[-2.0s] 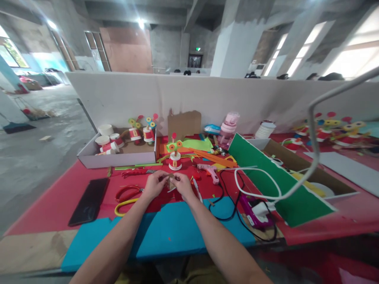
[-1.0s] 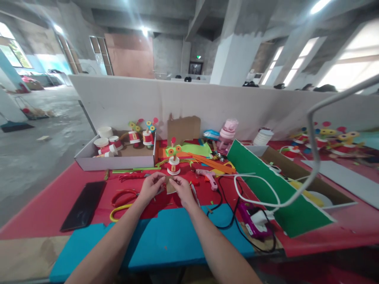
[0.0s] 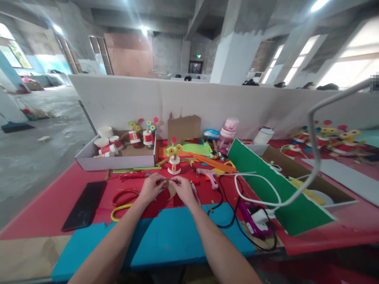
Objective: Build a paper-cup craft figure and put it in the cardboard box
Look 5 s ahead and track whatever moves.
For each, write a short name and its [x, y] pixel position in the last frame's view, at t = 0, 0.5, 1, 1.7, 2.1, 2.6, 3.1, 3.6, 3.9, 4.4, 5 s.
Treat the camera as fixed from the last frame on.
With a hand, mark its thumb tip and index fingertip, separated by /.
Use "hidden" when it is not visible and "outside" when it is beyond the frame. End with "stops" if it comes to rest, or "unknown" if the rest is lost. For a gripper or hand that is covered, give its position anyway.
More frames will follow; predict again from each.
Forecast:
small white and brown cardboard piece: [171, 188] [170, 189] [171, 188] [170, 185] [171, 186] [171, 187] [170, 189] [170, 190] [171, 190] [174, 183] [164, 180]
left hand: [165, 181]/[167, 182] [166, 184]/[167, 187] [165, 184]/[168, 184] [167, 182]/[169, 184] [166, 182]/[171, 181] [101, 193]/[85, 185] [103, 192]/[89, 185] [72, 222]/[83, 213] [82, 196]/[86, 188] [164, 174]/[166, 174] [159, 174]/[161, 174]
right hand: [170, 181]/[169, 182] [171, 183]/[170, 186] [170, 183]/[169, 184] [170, 183]/[171, 183] [171, 183]/[171, 183] [170, 181]/[170, 180] [167, 184]/[168, 184] [167, 183]/[168, 183] [167, 183]/[169, 182] [174, 177]/[174, 176] [171, 180]/[170, 174]

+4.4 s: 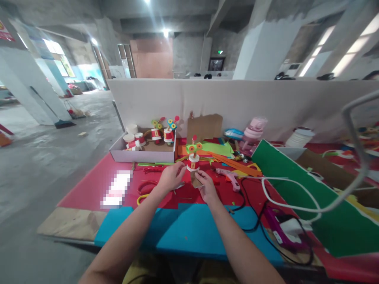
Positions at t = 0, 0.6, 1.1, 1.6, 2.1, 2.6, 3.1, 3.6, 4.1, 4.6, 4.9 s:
small white and brown cardboard piece: [195, 180] [185, 176] [185, 171] [186, 180] [189, 180] [189, 180] [189, 179] [193, 173] [190, 173] stops
left hand: [186, 170]/[187, 170] [180, 170]/[181, 170] [182, 167]/[182, 170] [189, 178]/[190, 175] [183, 180]/[192, 177] [182, 180]/[193, 177] [183, 179]/[194, 176] [184, 174]/[187, 173] [190, 175]/[188, 177] [189, 176]/[186, 179] [188, 173]/[184, 179]
right hand: [195, 174]/[195, 173] [192, 176]/[191, 170] [189, 176]/[189, 175] [187, 180]/[187, 181] [190, 180]/[190, 178] [193, 177]/[193, 178] [192, 176]/[191, 177] [196, 172]/[195, 173] [193, 173]/[192, 174] [191, 174]/[191, 176] [190, 176]/[190, 175]

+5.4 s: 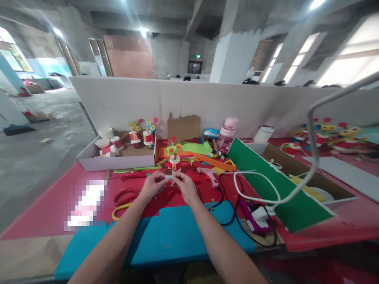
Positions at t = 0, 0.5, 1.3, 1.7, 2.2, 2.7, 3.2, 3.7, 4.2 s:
pink hot glue gun: [209, 174] [209, 174] [206, 170] [204, 165] [186, 170] [180, 175] stops
left hand: [169, 179]/[166, 180] [164, 173]/[164, 175] stops
right hand: [171, 176]/[171, 176] [198, 181]/[200, 185] [210, 177]/[212, 172] [204, 169]/[205, 170] [184, 176]/[187, 170] [178, 181]/[179, 177] stops

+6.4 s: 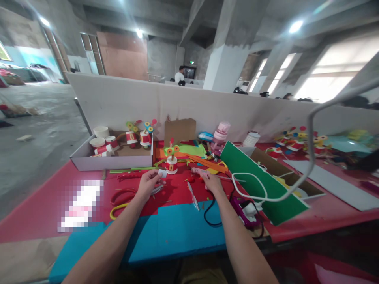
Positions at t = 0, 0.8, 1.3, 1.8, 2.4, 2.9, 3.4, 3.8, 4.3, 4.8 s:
left hand: [163, 174]/[163, 174] [165, 176]/[167, 178] [167, 175]/[168, 178] [166, 176]/[161, 183] [166, 177]/[164, 180] [164, 175]/[161, 181] [164, 174]/[165, 177] [166, 175]/[168, 176] [169, 189]/[172, 172] [168, 185]/[171, 176]
right hand: [201, 173]/[203, 176] [174, 164]/[167, 170] [173, 171]/[171, 168] [173, 173]/[168, 173] [174, 174]/[166, 174] [173, 174]/[166, 172] [170, 172]/[168, 171] [170, 174]/[170, 172] [171, 178]/[169, 177] [170, 179]/[168, 178]

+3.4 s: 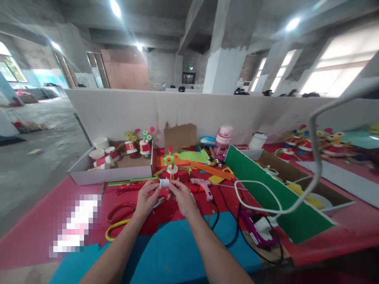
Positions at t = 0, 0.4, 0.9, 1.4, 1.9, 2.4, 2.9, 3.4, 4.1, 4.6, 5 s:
small white and brown cardboard piece: [165, 183] [166, 184] [164, 192] [163, 194] [167, 183] [163, 185] [165, 186] [164, 191] stops
left hand: [162, 187]/[164, 190] [164, 188]/[166, 188] [167, 204]/[171, 184] [166, 200]/[170, 189] [164, 186]/[164, 184] [163, 188]/[162, 188] [165, 189]/[164, 190] [163, 191]/[163, 189] [163, 195]/[165, 184] [164, 196]/[165, 186] [164, 196]/[165, 188]
right hand: [168, 184]/[166, 183] [169, 187]/[169, 183] [169, 191]/[168, 190] [168, 193]/[167, 191] [170, 184]/[170, 185] [165, 188]/[168, 185] [172, 182]/[168, 185] [166, 190]/[163, 185] [164, 195]/[162, 181] [163, 196]/[162, 185] [163, 196]/[162, 186]

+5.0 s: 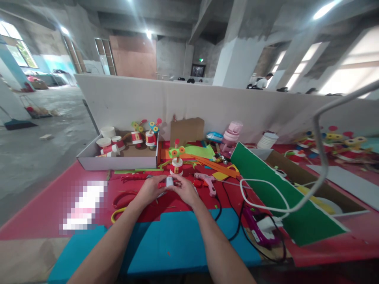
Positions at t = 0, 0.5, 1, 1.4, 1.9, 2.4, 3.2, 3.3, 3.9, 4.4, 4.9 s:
right hand: [168, 186]/[167, 177] [169, 185]/[168, 172] [171, 180]/[173, 176] [171, 183]/[170, 177] [170, 180]/[169, 180] [171, 180]/[169, 181] [171, 181]/[172, 184] [171, 180]/[171, 181] [172, 179]/[171, 180] [173, 178]/[170, 170] [173, 178]/[171, 172]

